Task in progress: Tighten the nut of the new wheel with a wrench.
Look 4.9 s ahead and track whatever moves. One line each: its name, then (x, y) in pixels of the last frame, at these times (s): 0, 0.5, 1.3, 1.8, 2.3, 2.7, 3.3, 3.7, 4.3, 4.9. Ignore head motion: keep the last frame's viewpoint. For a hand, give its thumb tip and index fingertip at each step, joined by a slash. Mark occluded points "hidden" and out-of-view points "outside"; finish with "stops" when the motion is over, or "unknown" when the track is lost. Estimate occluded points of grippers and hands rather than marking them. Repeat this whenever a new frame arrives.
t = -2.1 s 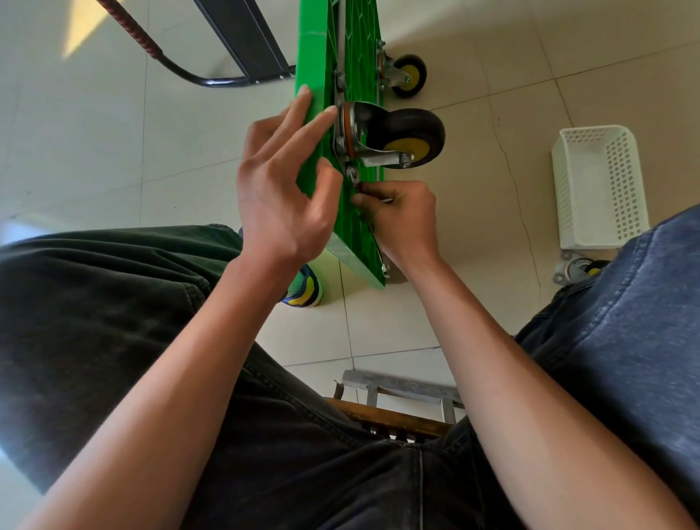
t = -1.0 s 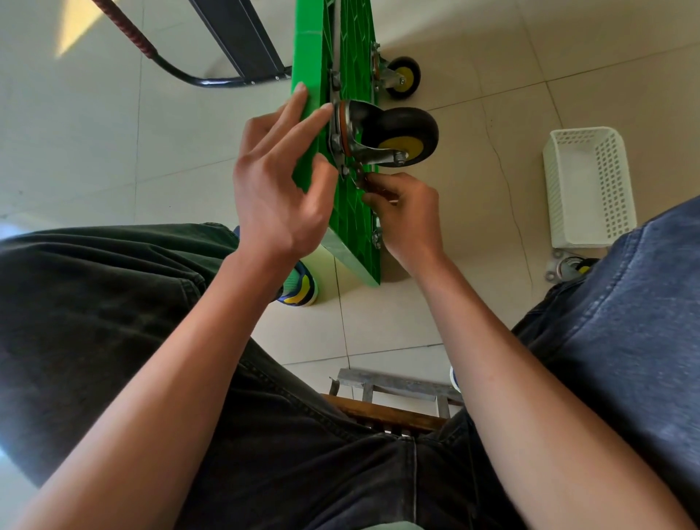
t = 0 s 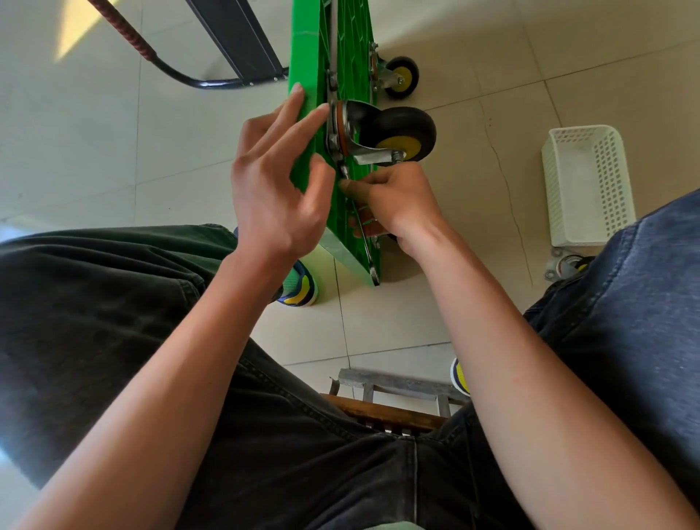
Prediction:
silver open-end wrench: (360, 225) (382, 211) (355, 184) (357, 221) (385, 225) (363, 187) (363, 213) (372, 224) (364, 185) (362, 216)
right hand: (345, 184)/(350, 201) (364, 197)/(363, 185) (354, 195)/(354, 175) (343, 185)/(345, 200) (368, 195)/(370, 188) (361, 195)/(359, 177) (353, 198)/(352, 181) (345, 179)/(354, 197) (365, 190)/(357, 176) (354, 199)/(353, 182)

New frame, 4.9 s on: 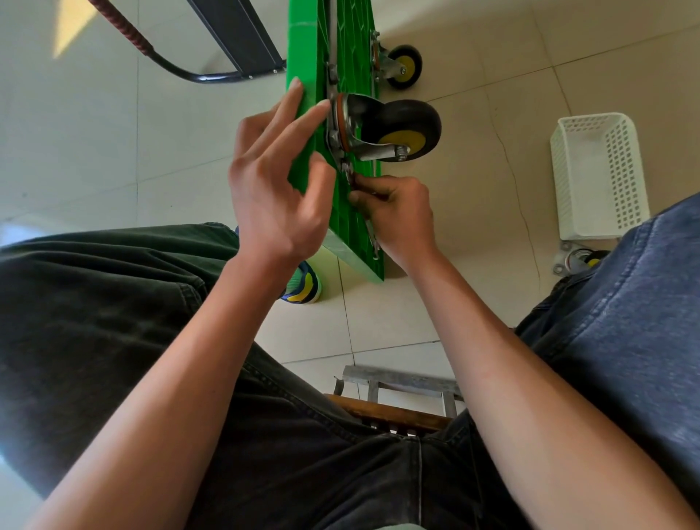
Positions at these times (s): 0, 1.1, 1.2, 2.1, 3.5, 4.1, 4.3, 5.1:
silver open-end wrench: (364, 213) (384, 217) (379, 215) (370, 215) (356, 182) (368, 223) (369, 225) (358, 179)

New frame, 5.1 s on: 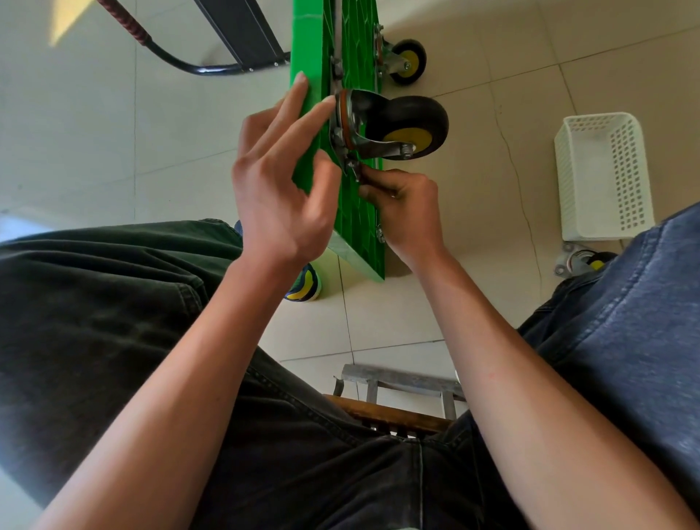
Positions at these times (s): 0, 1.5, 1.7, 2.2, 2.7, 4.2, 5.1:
silver open-end wrench: (361, 178) (365, 178) (360, 177) (358, 178) (371, 217) (355, 216) (358, 155)
left hand: (320, 153)/(328, 107) (321, 153)/(330, 106) (321, 153)/(328, 105) (317, 153)/(324, 103) (319, 154)/(328, 102) (322, 152)/(327, 101) (316, 156)/(308, 109)
right hand: (363, 190)/(361, 167) (369, 189)/(363, 169) (362, 189)/(359, 167) (362, 190)/(360, 174) (359, 192)/(353, 188) (334, 159)/(334, 176) (366, 172)/(356, 147)

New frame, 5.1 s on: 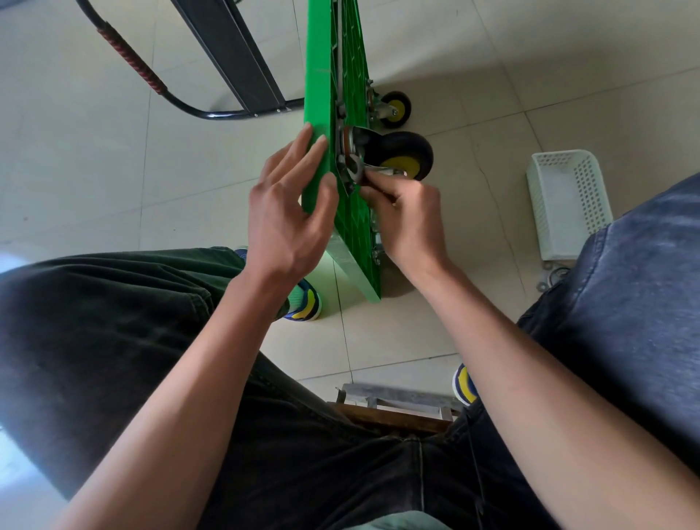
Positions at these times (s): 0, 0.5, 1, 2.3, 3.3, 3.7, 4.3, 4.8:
silver open-end wrench: (360, 177) (362, 218) (357, 229) (354, 186) (352, 228) (381, 202) (358, 182) (357, 218)
left hand: (328, 175)/(320, 139) (328, 180)/(323, 146) (329, 190)/(323, 151) (332, 202)/(321, 150) stops
right hand: (367, 191)/(358, 171) (349, 191)/(344, 180) (342, 182)/(346, 206) (357, 192)/(348, 176) (339, 191)/(337, 198) (354, 179)/(355, 190) (361, 192)/(354, 173) (349, 189)/(348, 175)

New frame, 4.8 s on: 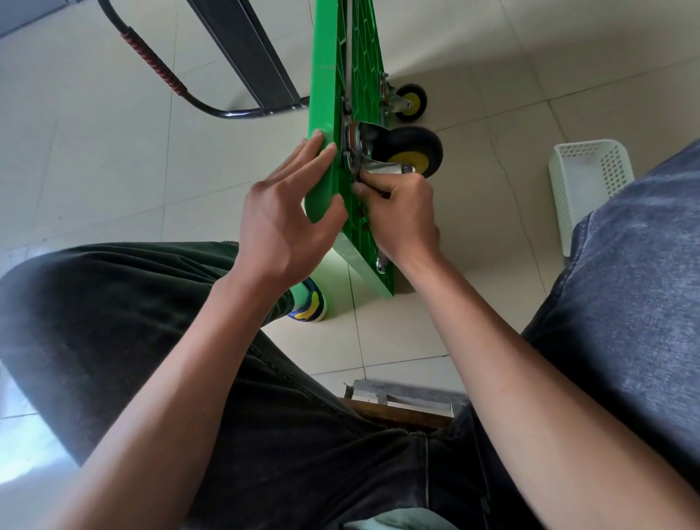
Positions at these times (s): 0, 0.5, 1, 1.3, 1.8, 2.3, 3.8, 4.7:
silver open-end wrench: (366, 214) (363, 225) (381, 221) (363, 170) (366, 218) (370, 213) (362, 219) (388, 214)
right hand: (358, 185)/(357, 170) (352, 182)/(352, 204) (360, 179)/(354, 186) (367, 181)/(360, 162) (354, 182)/(351, 177) (349, 173)/(350, 186) (355, 192)/(349, 179) (369, 187)/(366, 173)

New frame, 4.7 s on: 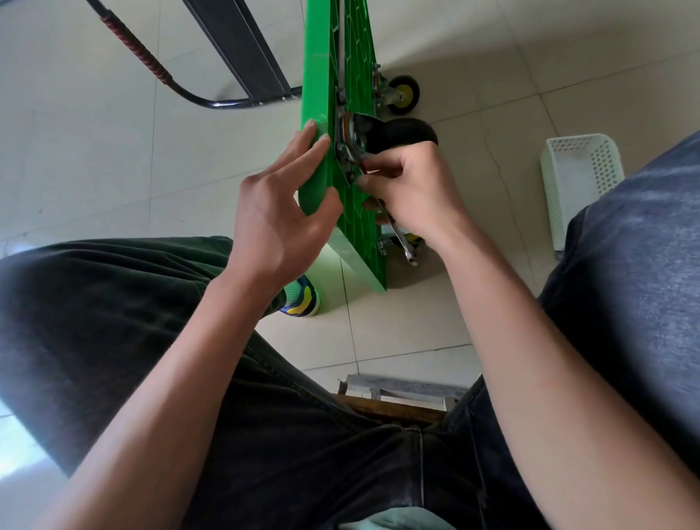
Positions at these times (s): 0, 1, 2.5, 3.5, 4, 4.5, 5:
silver open-end wrench: (383, 209) (356, 219) (360, 209) (383, 193) (360, 172) (350, 169) (352, 225)
right hand: (363, 181)/(360, 167) (343, 181)/(338, 176) (352, 182)/(350, 163) (351, 166)/(355, 171) (366, 181)/(360, 158) (352, 181)/(348, 164) (339, 179)/(334, 182)

